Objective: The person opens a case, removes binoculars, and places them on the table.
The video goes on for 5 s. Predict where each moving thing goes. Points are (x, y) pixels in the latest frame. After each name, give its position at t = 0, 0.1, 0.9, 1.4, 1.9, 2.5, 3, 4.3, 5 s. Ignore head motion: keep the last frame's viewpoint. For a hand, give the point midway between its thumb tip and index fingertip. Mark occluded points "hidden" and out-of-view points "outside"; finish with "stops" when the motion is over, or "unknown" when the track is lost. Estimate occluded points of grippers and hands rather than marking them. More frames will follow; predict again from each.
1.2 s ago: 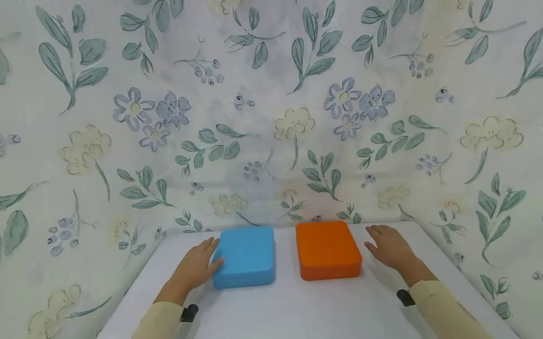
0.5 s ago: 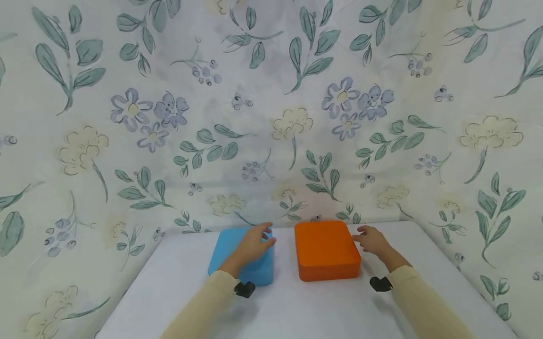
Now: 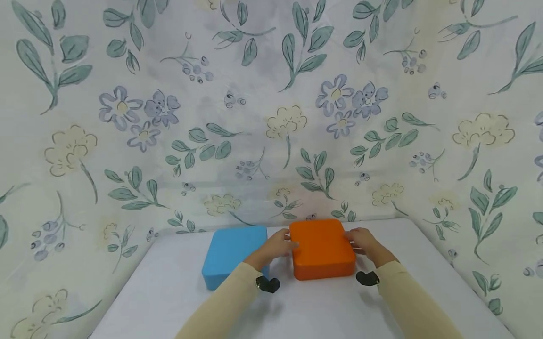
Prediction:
orange square lid: (322, 243) (322, 243) (322, 243) (322, 243) (322, 243) (321, 242) (321, 242) (321, 238) (328, 263)
left hand: (281, 236) (280, 234) (275, 229) (276, 224) (276, 228) (280, 236) (278, 241) (281, 237) (281, 258)
right hand: (332, 232) (330, 231) (333, 227) (332, 225) (334, 225) (327, 233) (330, 235) (330, 231) (337, 251)

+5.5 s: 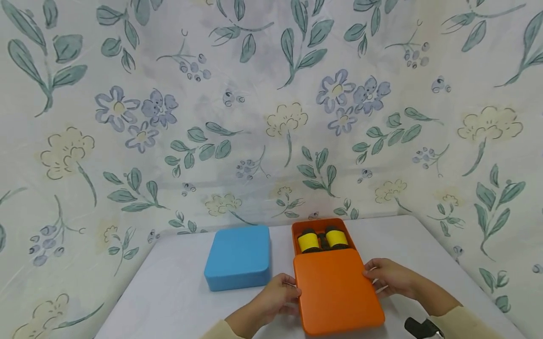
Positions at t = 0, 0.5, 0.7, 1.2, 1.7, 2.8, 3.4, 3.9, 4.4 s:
orange square lid: (337, 289) (343, 306) (343, 312) (344, 315) stops
left hand: (286, 284) (288, 305) (290, 308) (291, 312) (292, 315) (293, 247) stops
right hand: (346, 271) (353, 289) (355, 295) (356, 302) (356, 303) (313, 246) (305, 244) (304, 243) (302, 237)

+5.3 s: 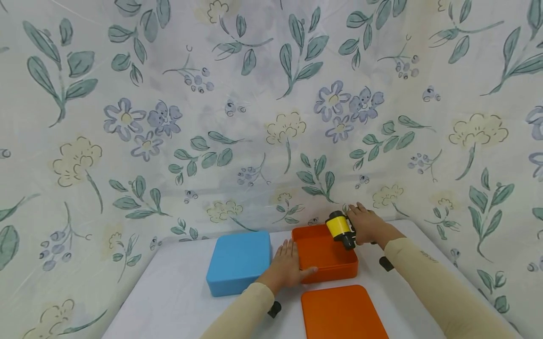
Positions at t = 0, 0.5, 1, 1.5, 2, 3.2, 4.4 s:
yellow and black binoculars: (352, 227) (367, 230) (378, 236) (383, 243) stops
right hand: (336, 227) (351, 230) (360, 237) (367, 243) (367, 244) (357, 235) (261, 241)

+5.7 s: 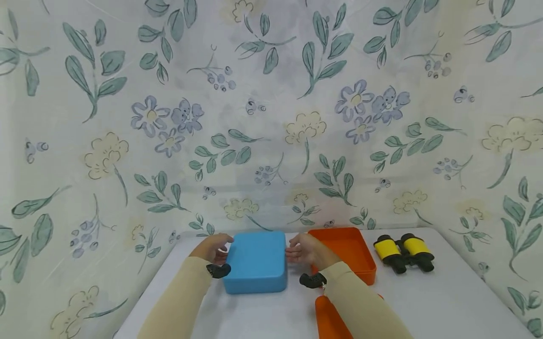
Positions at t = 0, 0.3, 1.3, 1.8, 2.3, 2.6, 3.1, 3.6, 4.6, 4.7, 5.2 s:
blue square lid: (257, 255) (257, 255) (254, 254) (253, 270) (252, 292) (247, 309) (245, 324) (246, 328) stops
left hand: (217, 245) (218, 249) (214, 251) (212, 263) (208, 283) (204, 297) unknown
right hand: (276, 242) (275, 244) (269, 242) (271, 255) (273, 275) (271, 291) (270, 309) (269, 315) (271, 317) (272, 309) (256, 263)

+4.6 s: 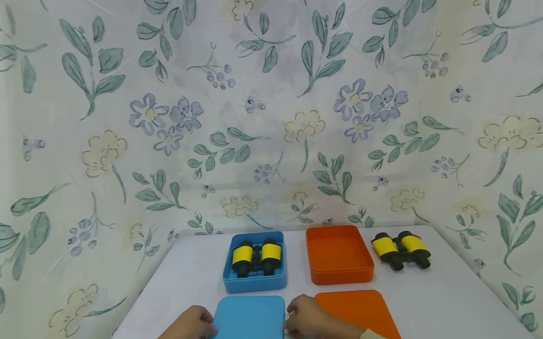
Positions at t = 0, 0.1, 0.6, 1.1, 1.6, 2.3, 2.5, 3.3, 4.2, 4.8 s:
yellow and black binoculars: (256, 257) (256, 257) (256, 257) (256, 257) (256, 256) (256, 257) (256, 256) (269, 247) (320, 247) (345, 250)
left hand: (201, 321) (202, 312) (219, 260) (222, 255) (223, 257) unknown
right hand: (270, 315) (271, 306) (256, 261) (243, 258) (240, 257) (242, 255) (241, 252) (257, 243) (303, 241) (328, 247)

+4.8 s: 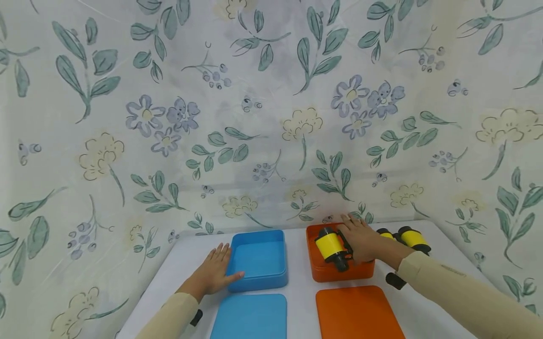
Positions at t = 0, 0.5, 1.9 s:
yellow and black binoculars: (344, 247) (369, 256) hidden
right hand: (328, 245) (353, 255) unknown

